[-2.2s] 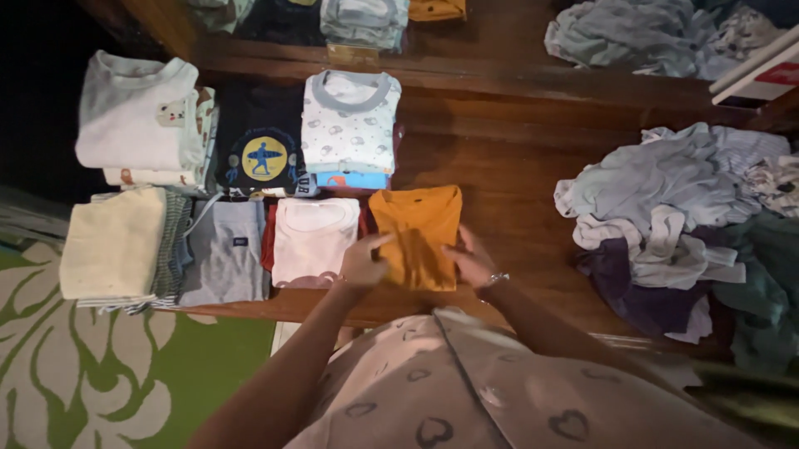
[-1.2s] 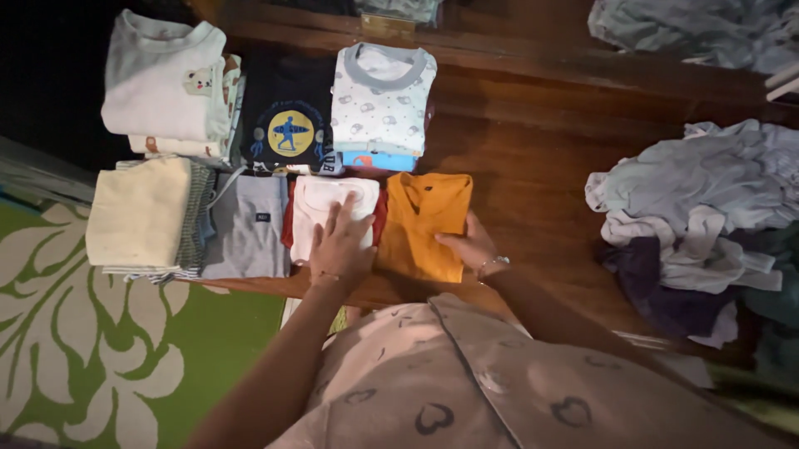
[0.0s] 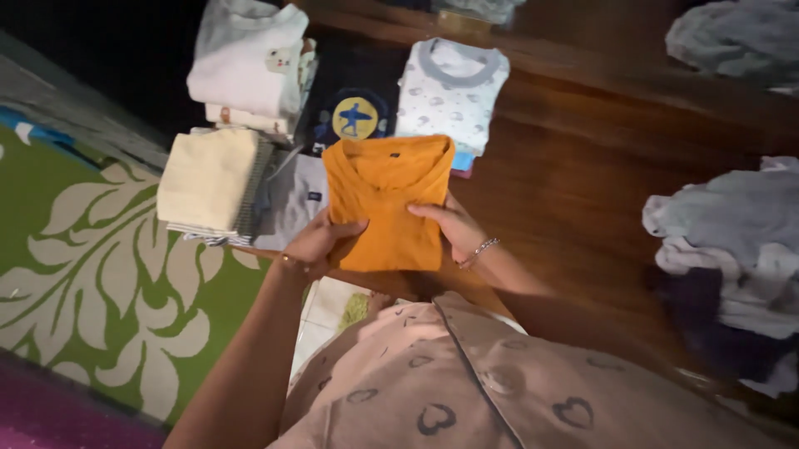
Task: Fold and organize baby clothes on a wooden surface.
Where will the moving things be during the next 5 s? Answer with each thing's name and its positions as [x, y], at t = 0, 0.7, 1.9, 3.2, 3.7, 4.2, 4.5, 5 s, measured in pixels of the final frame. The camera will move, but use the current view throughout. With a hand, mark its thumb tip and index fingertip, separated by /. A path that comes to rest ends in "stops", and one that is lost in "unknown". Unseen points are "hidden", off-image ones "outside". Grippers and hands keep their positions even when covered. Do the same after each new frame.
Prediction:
folded orange shirt: [390, 202] [375, 210] [340, 189] [424, 218] [433, 213] [450, 187] stops
folded gray pants with navy label: [295, 200] [294, 204] [190, 178] [436, 133] stops
folded white shirt and red clothes stack: hidden hidden [403, 228] [322, 195] [344, 165] stops
crumpled pale gray-green garment: [739, 210] [739, 210] [739, 210] [739, 210] [739, 210] outside outside outside
left hand: [364, 221]/[370, 197] [286, 217]/[296, 220] [198, 200]/[194, 200] [358, 214]/[350, 177] [412, 239]/[417, 214] [516, 201]/[510, 189] [665, 243]/[671, 237] [704, 245]/[718, 217]
right hand: [411, 213]/[409, 188] [399, 206]/[403, 191] [373, 174]/[362, 176] [445, 217]/[437, 207] [446, 213]/[452, 198] [718, 219]/[766, 185] [797, 240]/outside outside

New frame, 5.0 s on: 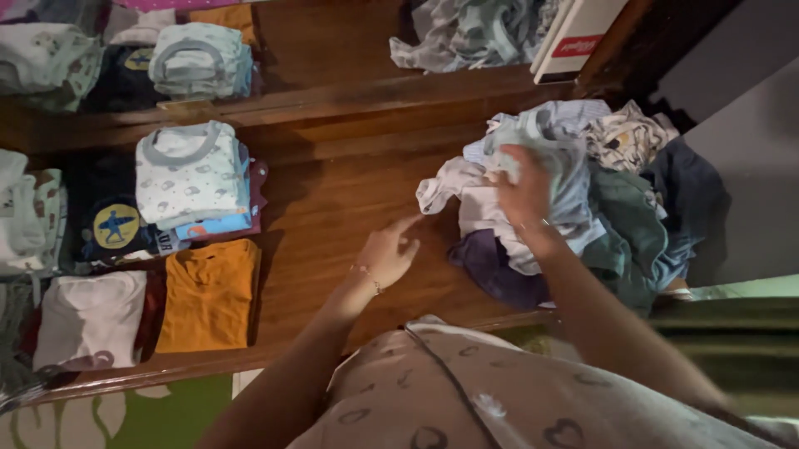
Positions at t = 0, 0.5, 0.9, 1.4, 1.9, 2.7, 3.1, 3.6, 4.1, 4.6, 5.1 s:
light blue striped shorts: [571, 120] [568, 113] [441, 98] [320, 191] [375, 165] [361, 161] [343, 184] [359, 164] [358, 137] [355, 147] [366, 155]
crumpled pale gray-green garment: [544, 156] [507, 213] stops
left hand: [418, 242]/[421, 213] [374, 235]/[385, 227] [411, 136]/[365, 52] [259, 114]/[270, 92] [325, 190]/[311, 139] [281, 124]/[268, 125] [283, 108]/[267, 109] [289, 117]/[274, 109] [269, 118]/[248, 109] [253, 89]/[249, 92] [280, 90]/[284, 93]
right hand: [504, 174]/[510, 145] [470, 138]/[476, 126] [442, 37]/[441, 22] [347, 160]/[352, 157] [335, 64]/[332, 73] [383, 99]/[389, 62] [346, 117]/[349, 95] [379, 83]/[385, 86] [386, 45]/[393, 61] [389, 77]/[397, 61] [407, 89]/[410, 100]

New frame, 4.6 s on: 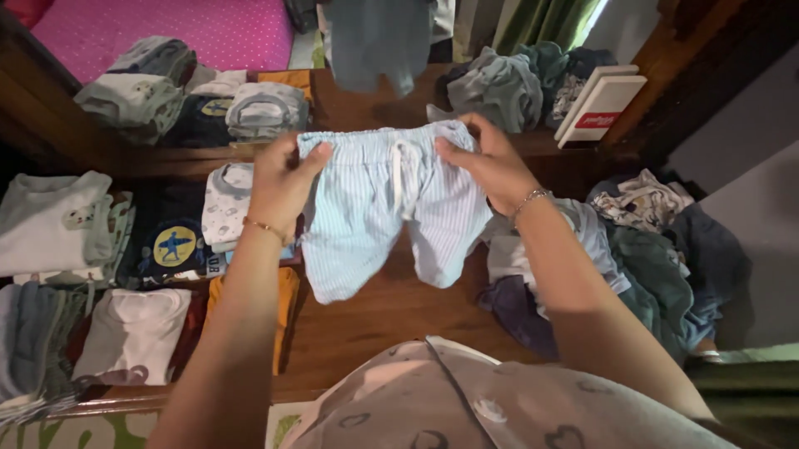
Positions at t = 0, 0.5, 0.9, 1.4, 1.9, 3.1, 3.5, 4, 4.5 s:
light blue striped shorts: [395, 202] [404, 207] [404, 212] [391, 175] [411, 293] [409, 311] [396, 304] [402, 299] [409, 297]
left hand: [328, 149]/[323, 151] [349, 151]/[351, 153] [328, 126]/[326, 141] [317, 108]/[314, 110] [350, 334]/[342, 333] [374, 313]/[377, 293] [371, 332]/[352, 291] [374, 324]/[366, 283] [381, 293]/[370, 268]
right hand: [436, 144]/[440, 134] [450, 154]/[450, 163] [477, 109]/[475, 147] [455, 91]/[463, 104] [421, 234]/[419, 223] [406, 295]/[399, 273] [450, 263]/[444, 253] [449, 271]/[460, 260] [417, 238]/[431, 211]

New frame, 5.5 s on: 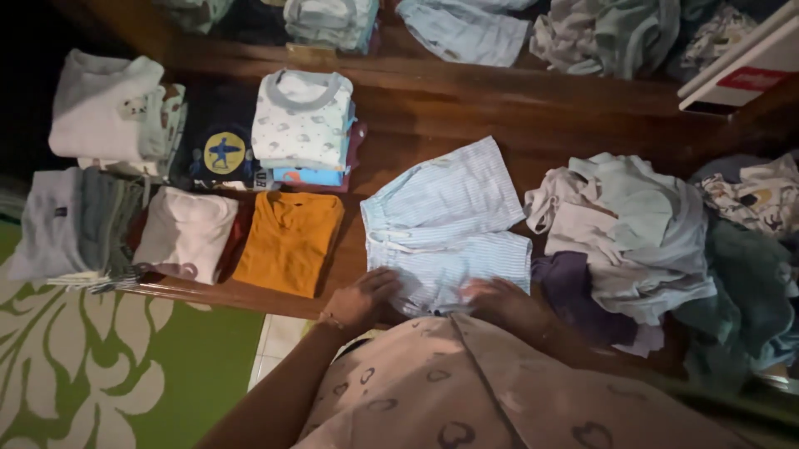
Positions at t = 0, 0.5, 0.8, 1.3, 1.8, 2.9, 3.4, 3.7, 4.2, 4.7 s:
light blue striped shorts: [444, 229] [429, 237] [436, 230] [437, 232] [438, 232] [426, 235] [427, 195] [433, 242] [427, 243] [436, 242]
left hand: [383, 315]/[399, 287] [362, 251]/[357, 242] [370, 250]/[363, 240] [363, 249]/[366, 242] [364, 243]/[361, 252] [356, 241]/[343, 224] [355, 224]/[353, 203] [372, 277]/[379, 266] [394, 259]/[395, 229] [408, 286]/[410, 246]
right hand: [476, 320]/[467, 302] [495, 253]/[483, 246] [498, 215]/[498, 219] [502, 211]/[503, 215] [510, 204]/[506, 215] [459, 196]/[471, 187] [478, 185]/[482, 165] [513, 262]/[505, 246] [477, 239]/[489, 221] [429, 237]/[440, 201]

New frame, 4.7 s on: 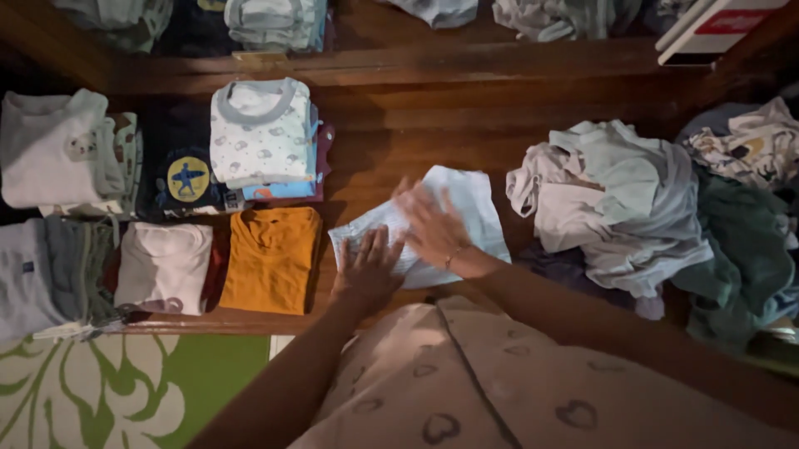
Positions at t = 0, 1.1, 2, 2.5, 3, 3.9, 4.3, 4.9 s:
light blue striped shorts: [424, 231] [422, 222] [428, 233] [431, 204] [453, 199] [455, 206] [457, 189] [422, 223]
left hand: [401, 278]/[399, 238] [373, 267]/[375, 236] [381, 234]/[368, 190] [390, 252]/[398, 257] [423, 218]/[415, 202] [449, 251]/[464, 214] [411, 184]/[436, 192] [406, 223]/[389, 191]
right hand: [417, 227]/[425, 189] [469, 270]/[477, 270] [434, 227]/[451, 178] [427, 281]/[411, 230] [473, 223]/[465, 213] [489, 226]/[486, 218] [529, 185]/[509, 152] [434, 205]/[440, 172]

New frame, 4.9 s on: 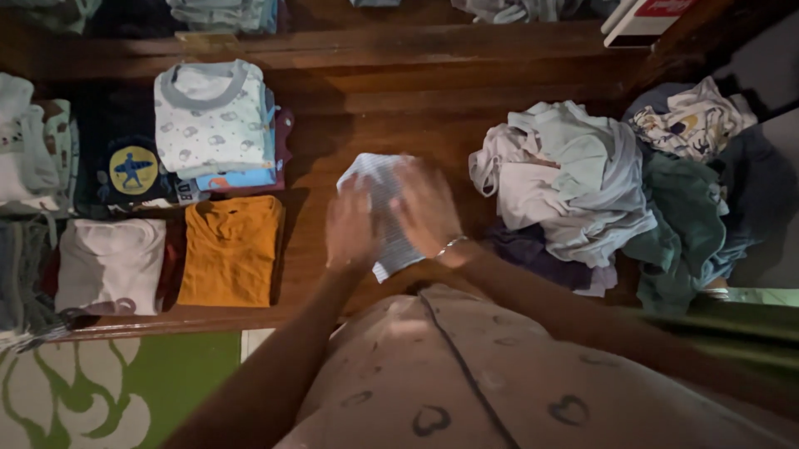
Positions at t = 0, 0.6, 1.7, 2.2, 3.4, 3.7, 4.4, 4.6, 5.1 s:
light blue striped shorts: [387, 215] [385, 218] outside [2, 318] outside outside outside outside hidden
left hand: [371, 215]/[351, 183] [354, 234]/[337, 226] outside outside outside outside outside outside [23, 346]/[16, 322]
right hand: [398, 196]/[403, 162] [398, 208]/[430, 173] outside [11, 301]/[32, 304] outside outside/[0, 294] outside outside [50, 308]/[9, 270]

